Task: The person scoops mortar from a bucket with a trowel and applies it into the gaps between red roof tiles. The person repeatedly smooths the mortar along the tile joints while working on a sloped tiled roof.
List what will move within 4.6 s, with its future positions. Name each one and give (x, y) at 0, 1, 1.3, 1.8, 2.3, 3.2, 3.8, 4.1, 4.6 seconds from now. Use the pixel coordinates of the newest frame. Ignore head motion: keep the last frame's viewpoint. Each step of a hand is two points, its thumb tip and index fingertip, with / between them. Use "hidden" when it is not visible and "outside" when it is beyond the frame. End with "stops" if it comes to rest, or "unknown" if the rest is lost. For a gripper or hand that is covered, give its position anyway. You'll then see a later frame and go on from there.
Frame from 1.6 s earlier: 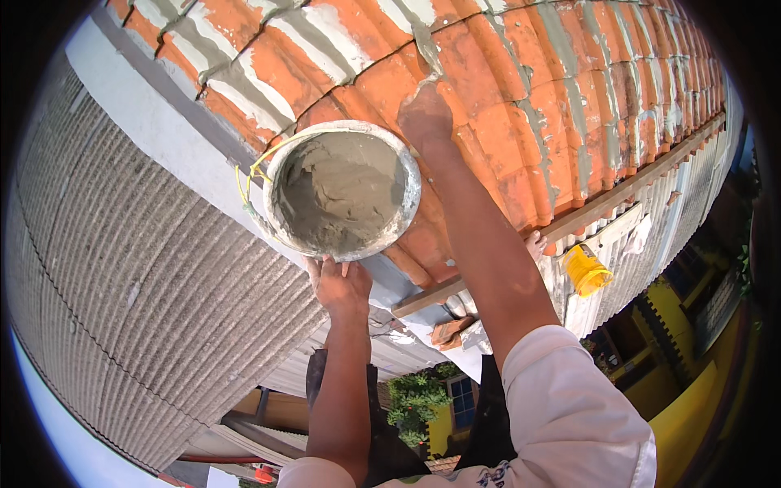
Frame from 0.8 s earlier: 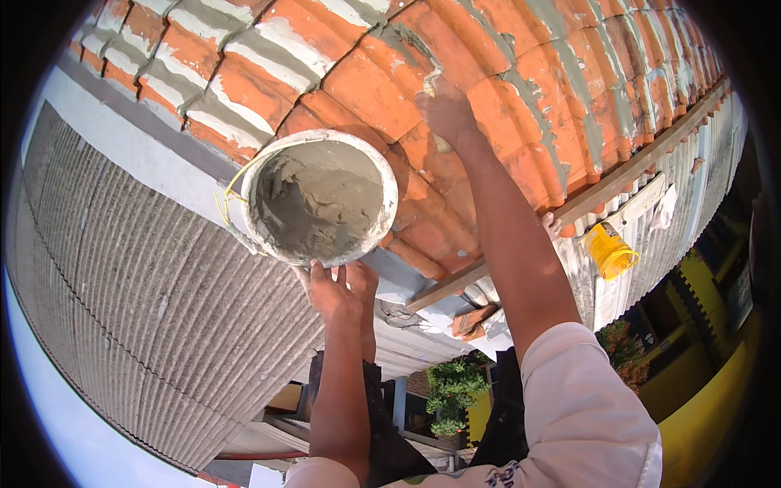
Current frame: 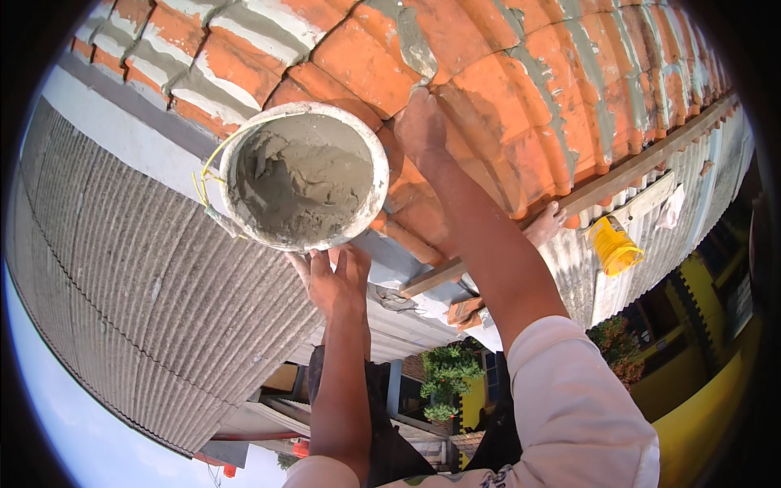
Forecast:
wooden-handled mortar trowel: (422, 68) (364, 199) (340, 171) (326, 198) (394, 203) (462, 127) (447, 94) (439, 76) (450, 87)
left hand: (319, 252)/(287, 253) (326, 253)/(311, 243) (332, 251)/(305, 243) (344, 254)/(310, 238) (355, 260)/(334, 253) (381, 262)/(362, 247) (382, 262)/(362, 246) (385, 262)/(365, 247) (389, 261)/(368, 246)
right hand: (406, 111)/(416, 97) (388, 237)/(389, 218) (367, 214)/(366, 206) (330, 216)/(344, 219) (408, 252)/(402, 238) (439, 159)/(451, 149) (428, 131)/(441, 122) (421, 111)/(434, 104) (435, 125)/(442, 118)

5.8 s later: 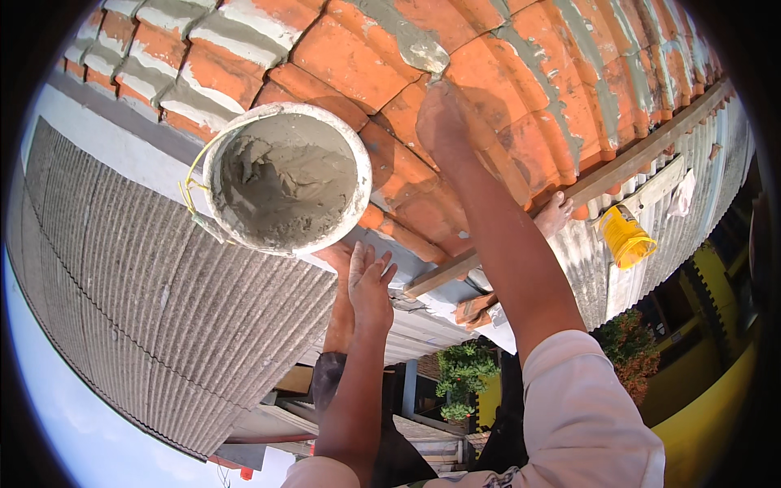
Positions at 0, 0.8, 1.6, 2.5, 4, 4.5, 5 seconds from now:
wooden-handled mortar trowel: (432, 65) (466, 150) (295, 187) (485, 152) (439, 107) (452, 120) (440, 117)
left hand: (379, 265)/(361, 246) (352, 261)/(330, 251) (335, 258)/(298, 240) (370, 261)/(344, 249) (385, 263)/(363, 240) stops
right hand: (427, 102)/(434, 96) (448, 197)/(460, 189) (299, 218)/(309, 212) (463, 192)/(475, 184) (406, 144)/(420, 139) (427, 154)/(438, 150) (423, 153)/(431, 151)

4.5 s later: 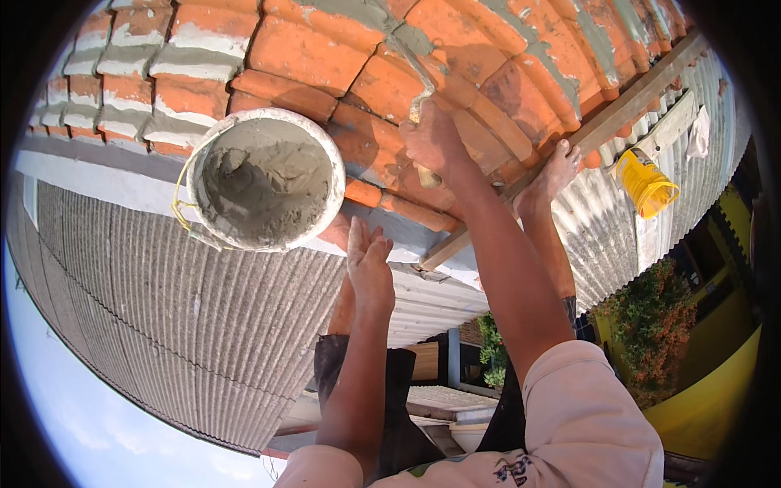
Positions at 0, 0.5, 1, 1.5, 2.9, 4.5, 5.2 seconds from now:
wooden-handled mortar trowel: (425, 83) (407, 83) (451, 111) (468, 98) (275, 161) (474, 112) (458, 125)
left hand: (378, 242)/(355, 221) (378, 241)/(355, 221) (378, 241)/(353, 221) (372, 239)/(353, 220) (318, 239)/(308, 225) (373, 240)/(353, 225) (378, 240)/(355, 221)
right hand: (404, 123)/(418, 117) (396, 124)/(407, 120) (436, 153)/(447, 142) (462, 137)/(473, 126) (303, 190)/(305, 178) (455, 139)/(466, 136) (445, 159)/(456, 152)

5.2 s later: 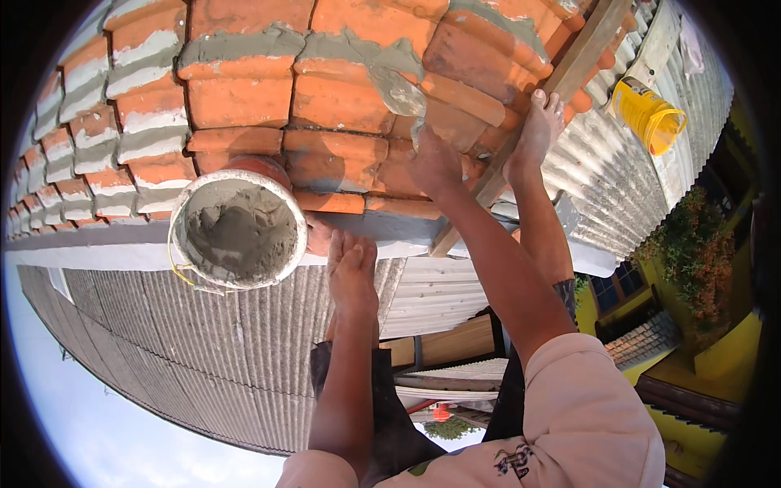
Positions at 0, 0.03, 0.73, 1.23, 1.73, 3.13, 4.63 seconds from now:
wooden-handled mortar trowel: (412, 107) (412, 105) (445, 106) (433, 91) (426, 90) (359, 81) (295, 218)
left hand: (357, 249)/(337, 232) (358, 247)/(337, 232) (359, 246)/(341, 228) (361, 247)/(344, 229) (361, 248)/(343, 231) (360, 253)/(341, 233) (325, 255)/(306, 255)
right hand: (410, 146)/(419, 135) (411, 148)/(420, 136) (426, 153)/(439, 144) (411, 128)/(424, 124) (396, 137)/(411, 129) (370, 128)/(376, 112) (332, 257)/(332, 238)

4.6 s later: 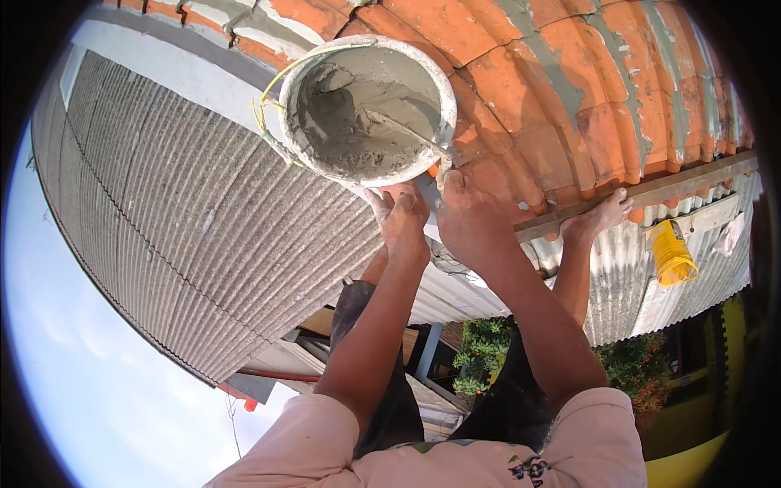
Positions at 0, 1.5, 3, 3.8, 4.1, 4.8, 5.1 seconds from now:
wooden-handled mortar trowel: (434, 148) (574, 165) (538, 149) (568, 150) (571, 169) (559, 164) (582, 183)
left hand: (408, 196)/(378, 185) (419, 195)/(392, 182) (439, 188)/(418, 168) (441, 201)/(418, 166) (437, 190)/(421, 167) (442, 194)/(426, 168) (445, 199)/(424, 166)
right hand: (446, 203)/(454, 187) (544, 177)/(551, 181) (495, 156)/(501, 160) (543, 174)/(554, 174) (544, 196)/(552, 197) (527, 182)/(533, 184) (555, 194)/(557, 201)

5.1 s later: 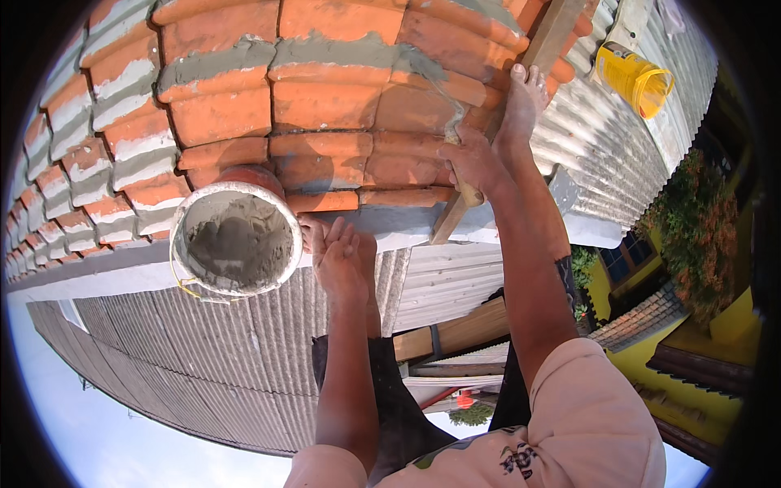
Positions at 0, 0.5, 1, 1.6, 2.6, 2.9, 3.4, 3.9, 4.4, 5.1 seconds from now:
wooden-handled mortar trowel: (455, 110) (442, 111) (451, 114) (460, 104) (436, 117) (331, 211) (264, 239) (244, 273) (483, 119) (476, 109)
left hand: (343, 243)/(317, 224) (344, 241)/(319, 225) (338, 246)/(320, 228) (341, 245)/(317, 227) (339, 250)/(316, 235) (323, 256)/(318, 248) (309, 261)/(311, 252) (312, 262)/(315, 250) (289, 268)/(304, 256) (284, 271)/(298, 258)
right hand: (437, 148)/(448, 149) (441, 151)/(452, 149) (437, 152)/(451, 143) (453, 147)/(464, 137) (427, 164)/(438, 157) (363, 259)/(360, 237) (275, 270)/(281, 263) (257, 284)/(266, 294) (458, 156)/(469, 152) (447, 150)/(462, 144)

